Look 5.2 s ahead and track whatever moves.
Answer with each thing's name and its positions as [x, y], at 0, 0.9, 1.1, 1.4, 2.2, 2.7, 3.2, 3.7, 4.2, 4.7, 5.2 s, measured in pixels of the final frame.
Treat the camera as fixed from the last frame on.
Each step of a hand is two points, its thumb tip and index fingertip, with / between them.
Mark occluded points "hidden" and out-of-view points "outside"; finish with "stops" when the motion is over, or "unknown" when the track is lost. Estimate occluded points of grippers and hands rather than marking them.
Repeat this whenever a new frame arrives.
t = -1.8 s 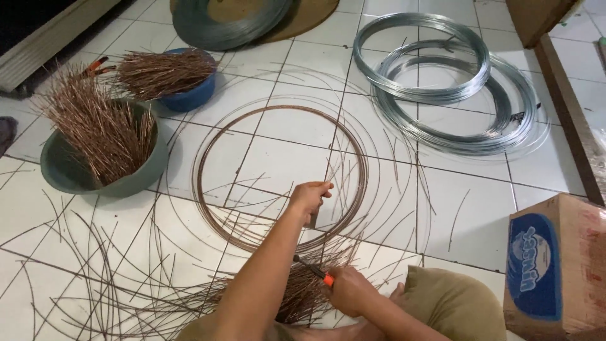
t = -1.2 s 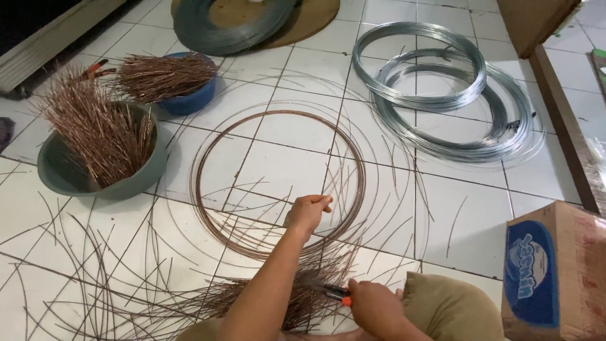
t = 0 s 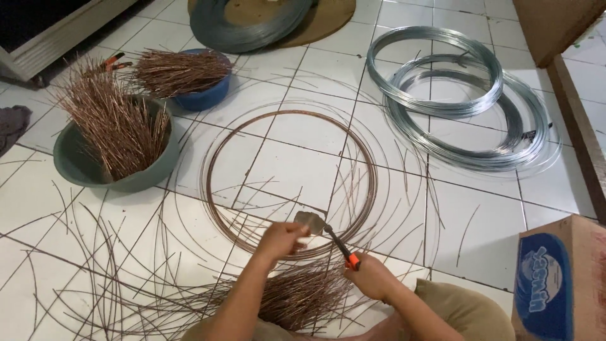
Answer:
black and orange wire cutters: [343, 248] [321, 271] [322, 274] [331, 283] [353, 247] [334, 258] [325, 264] [328, 267] [347, 284] [357, 250] [345, 254]
thin copper wire strand: [308, 228] [328, 183] [334, 183] [342, 192] [321, 242] [310, 203] [321, 173] [339, 174] [348, 201] [321, 244] [314, 247]
left hand: [306, 228]/[311, 233] [325, 182]/[330, 185] [330, 183]/[335, 184] [340, 191]/[345, 195] [320, 241]/[322, 246] [307, 203]/[310, 204] [319, 174]/[324, 175] [335, 175]/[341, 176] [347, 199]/[350, 208] [319, 242]/[320, 258] [312, 248]/[313, 254]
right hand: [347, 272]/[350, 274] [337, 289]/[337, 285] [332, 290]/[340, 293] [345, 297]/[349, 300] [354, 269]/[357, 273] [345, 282]/[344, 275] [344, 283]/[342, 278] [342, 284]/[347, 284] [368, 296]/[364, 285] [359, 272]/[360, 272] [346, 277]/[350, 279]

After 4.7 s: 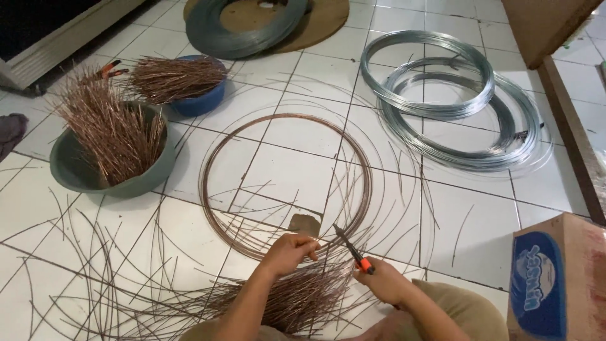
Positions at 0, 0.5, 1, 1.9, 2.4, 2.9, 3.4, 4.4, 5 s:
black and orange wire cutters: [354, 252] [342, 257] [323, 274] [333, 284] [341, 301] [371, 240] [356, 249] [336, 271] [343, 283]
thin copper wire strand: [318, 246] [311, 250] [317, 191] [330, 194] [343, 204] [330, 238] [325, 246] [321, 180] [331, 194]
left hand: [316, 244]/[317, 261] [309, 250]/[310, 257] [315, 193]/[320, 193] [326, 194]/[332, 196] [340, 205]/[346, 207] [330, 237]/[332, 244] [323, 246]/[326, 255] [319, 181]/[326, 181] [330, 195]/[337, 197]
right hand: [356, 274]/[358, 274] [343, 279]/[347, 281] [338, 297]/[338, 287] [350, 299]/[352, 299] [351, 318]/[362, 318] [376, 264]/[379, 262] [361, 271]/[363, 275] [358, 285]/[358, 285] [369, 292]/[366, 290]

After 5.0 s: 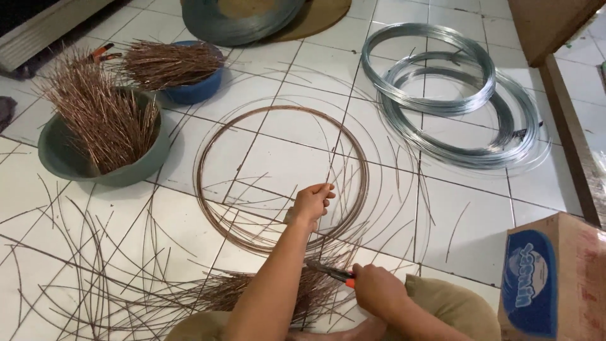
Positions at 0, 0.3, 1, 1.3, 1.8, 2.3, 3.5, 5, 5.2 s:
black and orange wire cutters: [337, 275] [336, 275] [346, 265] [363, 231] [341, 239] [337, 246] [327, 260] [346, 234] [346, 235]
thin copper wire strand: [328, 186] [328, 185] [326, 186] [318, 219] [309, 237] [305, 244] [318, 170] [316, 234] [311, 236]
left hand: [327, 187]/[334, 189] [326, 186]/[334, 188] [323, 187]/[328, 190] [318, 221]/[322, 225] [306, 237]/[311, 241] [304, 244]/[306, 245] [315, 171]/[322, 172] [315, 233]/[318, 238] [309, 236]/[312, 237]
right hand: [363, 284]/[360, 282] [360, 283]/[359, 283] [368, 274]/[363, 265] [365, 250]/[368, 253] [344, 257]/[351, 264] [343, 272]/[350, 272] [351, 278]/[348, 277] [353, 254]/[357, 258] [351, 255]/[359, 259]

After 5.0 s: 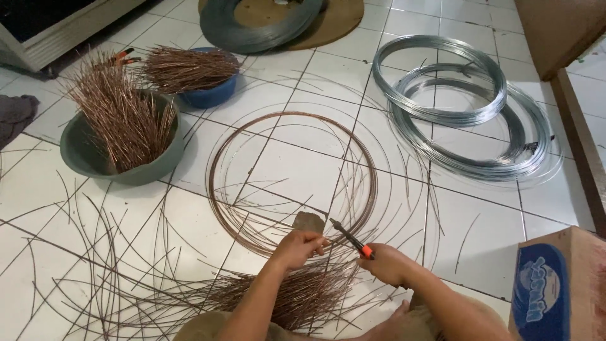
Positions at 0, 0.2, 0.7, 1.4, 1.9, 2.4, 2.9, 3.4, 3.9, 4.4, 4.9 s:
black and orange wire cutters: [354, 241] [354, 242] [336, 257] [338, 265] [372, 234] [361, 226] [349, 239] [341, 246] [342, 248] [364, 237] [369, 218]
thin copper wire strand: [325, 240] [319, 241] [308, 173] [322, 171] [331, 216] [331, 230] [299, 195] [304, 158] [316, 156] [337, 187] [335, 223]
left hand: [324, 239]/[327, 244] [318, 242]/[320, 243] [307, 175]/[312, 175] [319, 173]/[327, 172] [332, 219]/[335, 222] [329, 233]/[333, 235] [296, 195]/[298, 195] [301, 159]/[308, 158] [314, 156]/[323, 158] [335, 189]/[342, 191] [333, 224]/[337, 230]
right hand: [361, 262]/[365, 265] [359, 262]/[367, 267] [354, 271]/[356, 271] [358, 275]/[361, 281] [381, 255]/[384, 247] [372, 244]/[373, 242] [361, 258]/[362, 248] [362, 258]/[364, 262] [360, 263]/[367, 266] [377, 252]/[381, 252] [376, 238]/[379, 233]

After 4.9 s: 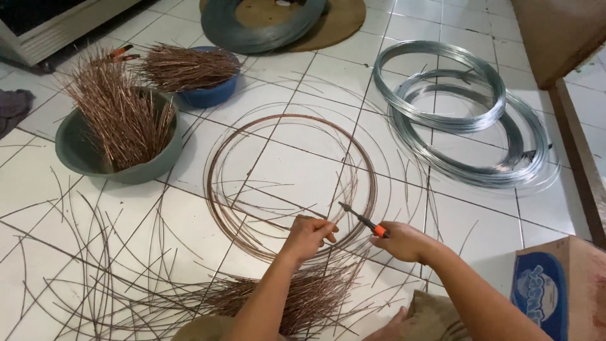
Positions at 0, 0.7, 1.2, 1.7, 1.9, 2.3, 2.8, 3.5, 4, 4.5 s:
black and orange wire cutters: [366, 222] [350, 232] [342, 240] [344, 248] [363, 232] [362, 215] [357, 222] [344, 242] [339, 243] [344, 247]
thin copper wire strand: [333, 225] [298, 200] [300, 151] [316, 157] [328, 192] [326, 221] [325, 228] [294, 161] [296, 156] [316, 155]
left hand: [331, 227]/[335, 233] [302, 198]/[305, 199] [295, 153]/[301, 151] [313, 159]/[323, 159] [324, 191]/[331, 194] [324, 223]/[330, 227] [322, 229]/[328, 236] [291, 161]/[293, 162] [292, 158]/[295, 156] [314, 158]/[321, 155]
right hand: [374, 242]/[376, 237] [363, 252]/[365, 246] [359, 254]/[360, 248] [370, 252]/[371, 251] [378, 244]/[380, 239] [371, 233]/[375, 227] [372, 241]/[375, 239] [365, 256]/[367, 250] [359, 255]/[362, 249] [371, 257]/[367, 256]

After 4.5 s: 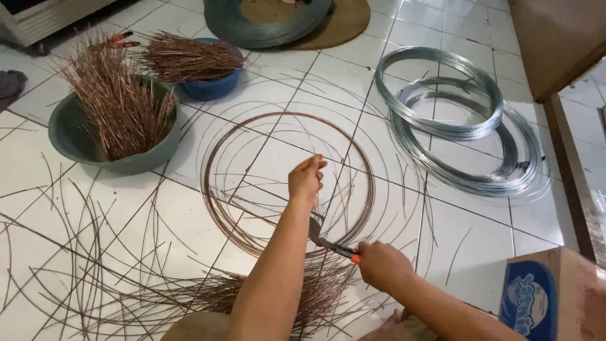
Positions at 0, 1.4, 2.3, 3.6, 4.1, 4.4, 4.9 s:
black and orange wire cutters: [342, 250] [350, 222] [357, 221] [356, 135] [359, 190] [352, 228] [362, 219]
thin copper wire strand: [317, 156] [297, 208] [309, 173] [188, 220] [220, 206] hidden hidden
left hand: [315, 158]/[322, 156] [297, 209]/[301, 210] [309, 176]/[318, 178] [197, 219]/[185, 224] [222, 208]/[236, 216] [278, 212]/[293, 210] [331, 230]/[341, 223]
right hand: [368, 261]/[364, 259] [362, 240]/[365, 235] [377, 236]/[380, 227] [358, 157]/[366, 149] [358, 213]/[368, 205] [343, 241]/[340, 248] [349, 235]/[344, 228]

